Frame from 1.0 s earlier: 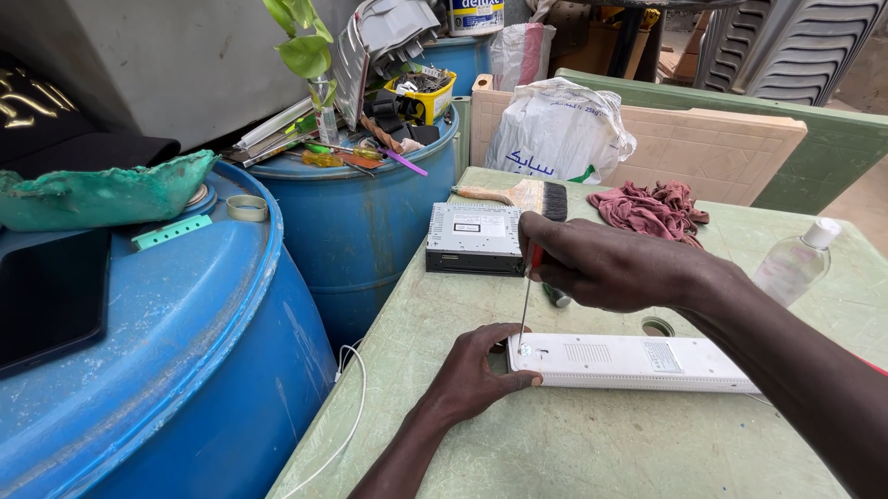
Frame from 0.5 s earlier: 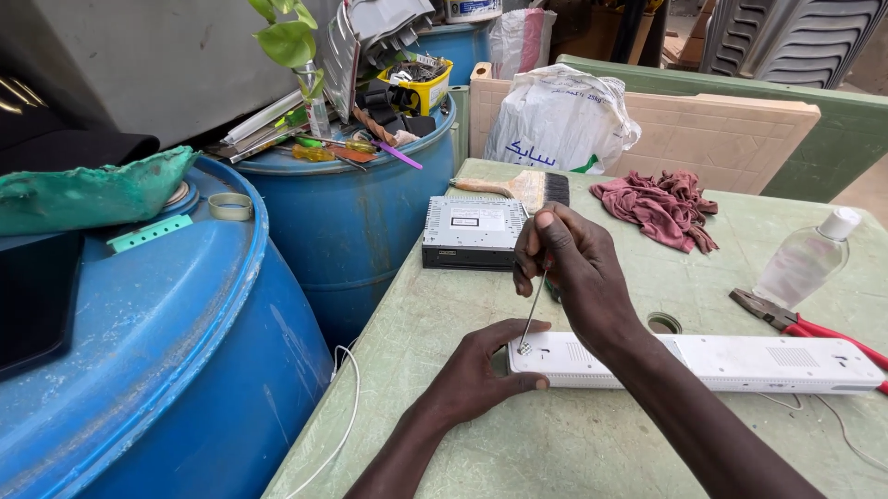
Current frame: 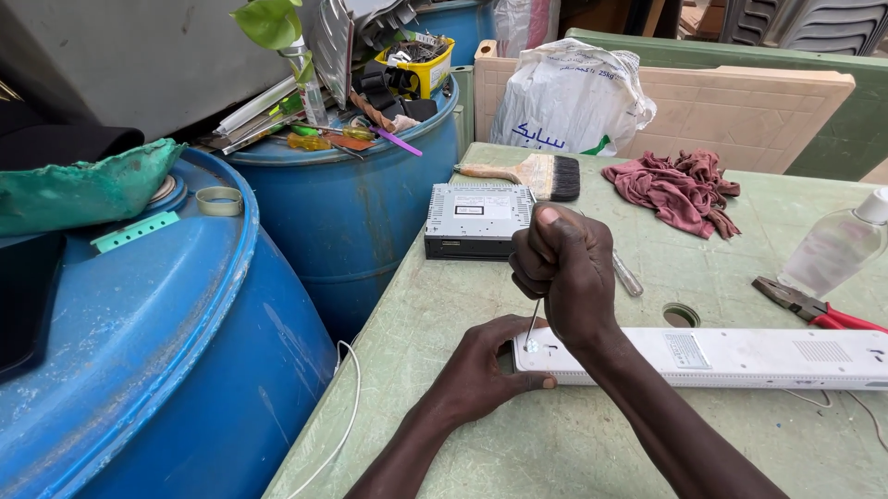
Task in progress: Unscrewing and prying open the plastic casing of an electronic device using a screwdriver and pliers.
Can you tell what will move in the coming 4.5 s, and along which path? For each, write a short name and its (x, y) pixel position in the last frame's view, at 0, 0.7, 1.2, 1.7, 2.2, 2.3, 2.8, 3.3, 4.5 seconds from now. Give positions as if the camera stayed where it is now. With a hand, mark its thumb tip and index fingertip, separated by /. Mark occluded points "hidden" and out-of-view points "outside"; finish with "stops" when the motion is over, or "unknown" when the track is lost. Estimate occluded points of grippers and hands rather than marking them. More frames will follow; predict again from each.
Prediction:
red-handled screwdriver: (541, 287) (527, 265) (536, 267) (546, 264) (545, 267) (546, 264) (534, 267) (544, 272) (556, 274)
left hand: (558, 383)/(553, 323) (530, 318)/(547, 322) (533, 323)/(546, 328) (538, 326)/(549, 328) (541, 328)/(550, 323) (539, 328)/(549, 323) (535, 318)/(541, 311) (529, 320)/(543, 316) (539, 329)/(537, 329)
right hand: (540, 214)/(560, 256) (507, 215)/(525, 232) (523, 233)/(566, 243) (522, 241)/(570, 231) (537, 262)/(526, 220) (527, 237)/(560, 225) (510, 263)/(523, 220) (554, 263)/(521, 257) (524, 243)/(586, 267)

